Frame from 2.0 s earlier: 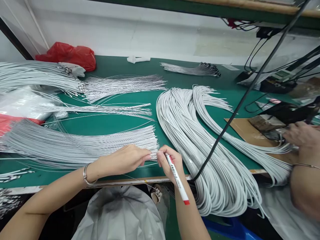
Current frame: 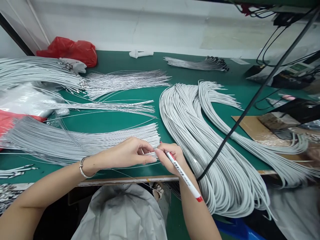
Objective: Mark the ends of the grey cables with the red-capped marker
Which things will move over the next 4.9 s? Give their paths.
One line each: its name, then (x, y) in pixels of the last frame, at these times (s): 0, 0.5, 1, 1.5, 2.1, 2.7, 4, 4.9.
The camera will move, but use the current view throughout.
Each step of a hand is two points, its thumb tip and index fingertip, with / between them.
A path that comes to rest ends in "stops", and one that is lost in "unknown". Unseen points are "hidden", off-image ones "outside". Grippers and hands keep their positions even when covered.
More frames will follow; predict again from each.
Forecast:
white marker with red cap: (184, 176) (189, 177) (185, 177) (183, 174) (176, 185) (184, 178) (171, 190) (191, 186)
small bunch of thin grey cables: (78, 160) (75, 159) (74, 159) (74, 158) (76, 151) (76, 151) (89, 145) (101, 148)
left hand: (158, 160)/(155, 159) (157, 158)/(151, 162) (154, 158)/(148, 164) (156, 158)/(148, 164) (156, 152)/(151, 160) (158, 155)/(154, 163) (161, 155)/(154, 161) (159, 168)/(153, 170)
right hand: (154, 149)/(163, 161) (156, 151)/(165, 163) (154, 150)/(163, 162) (154, 146)/(163, 159) (160, 151)/(160, 135) (159, 150)/(156, 151) (159, 160)/(161, 143) (170, 163)/(168, 171)

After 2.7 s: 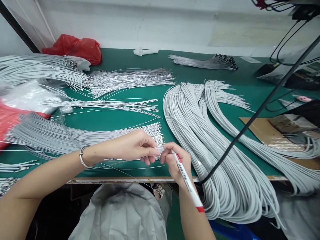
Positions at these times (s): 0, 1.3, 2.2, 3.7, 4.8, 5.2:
white marker with red cap: (187, 181) (173, 192) (195, 188) (198, 192) (196, 189) (195, 188)
small bunch of thin grey cables: (78, 149) (90, 144) (103, 146) stops
left hand: (161, 155)/(156, 164) (164, 156)/(156, 162) (161, 168)/(155, 171) (159, 167)/(155, 171) (158, 168)/(160, 166) (162, 169)/(160, 168)
right hand: (162, 151)/(158, 151) (161, 161)/(164, 143) (172, 164)/(170, 172) (173, 167)/(174, 180) (176, 163)/(172, 172) (173, 163)/(171, 173)

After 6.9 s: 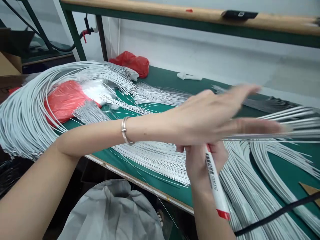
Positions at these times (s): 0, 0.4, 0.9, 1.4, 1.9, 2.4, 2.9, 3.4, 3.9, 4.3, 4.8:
white marker with red cap: (216, 183) outside (228, 143) outside outside outside outside outside outside (219, 236) (206, 231)
small bunch of thin grey cables: (225, 137) (177, 119) (144, 108) (146, 111) (144, 110) (143, 110) hidden hidden hidden hidden hidden
small bunch of thin grey cables: hidden hidden hidden hidden hidden hidden hidden (126, 145) (130, 150) (131, 158) (126, 158)
left hand: (251, 123)/(227, 130) (155, 124)/(148, 128) (139, 108)/(135, 108) (148, 121)/(147, 117) (167, 126)/(166, 120) (161, 119)/(159, 116) (147, 188)/(161, 160) (155, 161)/(156, 155) (160, 164)/(159, 166) (161, 176)/(147, 180) (184, 191)/(183, 194)
right hand: (189, 134)/(185, 146) (274, 126)/(269, 130) (203, 130)/(195, 130) (295, 201)/(269, 184) (288, 228)/(273, 210) (284, 233)/(272, 218) (264, 235)/(258, 219) (247, 231)/(240, 216) (206, 204)/(199, 199) (205, 192)/(193, 185) (191, 186)/(184, 185)

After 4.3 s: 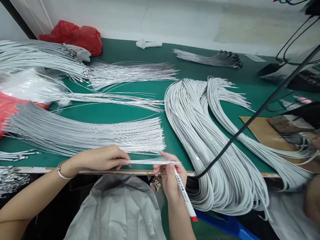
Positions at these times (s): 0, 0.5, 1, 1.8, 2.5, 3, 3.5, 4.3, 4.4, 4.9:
white marker with red cap: (184, 192) (175, 192) (165, 200) (185, 202) (180, 203) (174, 187) (182, 209) (184, 196) (186, 196) (188, 200)
small bunch of thin grey cables: (90, 160) (85, 162) (80, 162) (69, 170) (59, 172) (73, 181) (72, 168) (92, 172) stops
left hand: (130, 162)/(119, 172) (153, 167)/(154, 169) (151, 161)/(147, 169) (153, 181)/(145, 192) (150, 179)/(145, 184) (150, 192)/(147, 194) (155, 168)/(151, 177) (156, 177)/(149, 184) (158, 179)/(152, 182) (161, 177)/(154, 183)
right hand: (169, 160)/(161, 157) (159, 159)/(154, 160) (158, 170)/(160, 155) (157, 176)/(161, 186) (155, 177)/(159, 190) (160, 178)/(164, 194) (167, 171)/(164, 157) (157, 169)/(161, 182) (158, 168)/(163, 182) (160, 171)/(164, 183)

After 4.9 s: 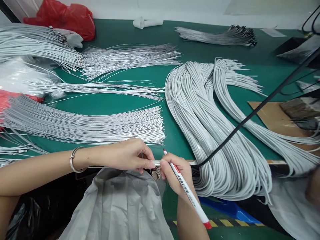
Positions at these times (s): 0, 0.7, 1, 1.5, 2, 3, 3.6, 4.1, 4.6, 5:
white marker with red cap: (187, 189) (187, 191) (186, 191) (187, 191) (185, 193) (187, 190) (185, 190) (186, 188) (173, 204) (169, 198)
small bunch of thin grey cables: (87, 167) (86, 167) (86, 168) (86, 167) (86, 167) (83, 176) (81, 178) (80, 176) (84, 173) (85, 171)
left hand: (159, 168)/(152, 173) (157, 162)/(151, 169) (158, 161)/(153, 167) (157, 159)/(152, 167) (158, 159)/(152, 168) (151, 172)/(143, 182) (154, 169)/(143, 179) (154, 165)/(146, 175) (158, 162)/(153, 172) (158, 159)/(153, 168)
right hand: (159, 161)/(162, 173) (158, 160)/(160, 163) (158, 158)/(161, 160) (160, 156)/(159, 158) (158, 156)/(156, 156) (154, 163)/(163, 176) (154, 161)/(161, 173) (156, 156)/(160, 169) (159, 162)/(163, 145) (158, 161)/(162, 145)

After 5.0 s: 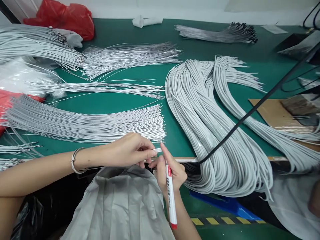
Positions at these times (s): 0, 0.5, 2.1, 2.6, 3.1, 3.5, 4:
white marker with red cap: (170, 193) (201, 187) (187, 171) (188, 167) (190, 164) (191, 161) (193, 161)
small bunch of thin grey cables: (87, 168) (84, 171) (89, 167) (104, 157) (123, 152) (71, 72) (96, 86)
left hand: (159, 156)/(154, 165) (151, 158)/(145, 165) (149, 157)/(143, 163) (190, 167)/(180, 171) (107, 153)/(113, 161) (100, 80)/(105, 82) (123, 97)/(120, 101)
right hand: (159, 158)/(162, 142) (188, 159)/(180, 155) (176, 154)/(167, 152) (176, 146)/(166, 148) unknown

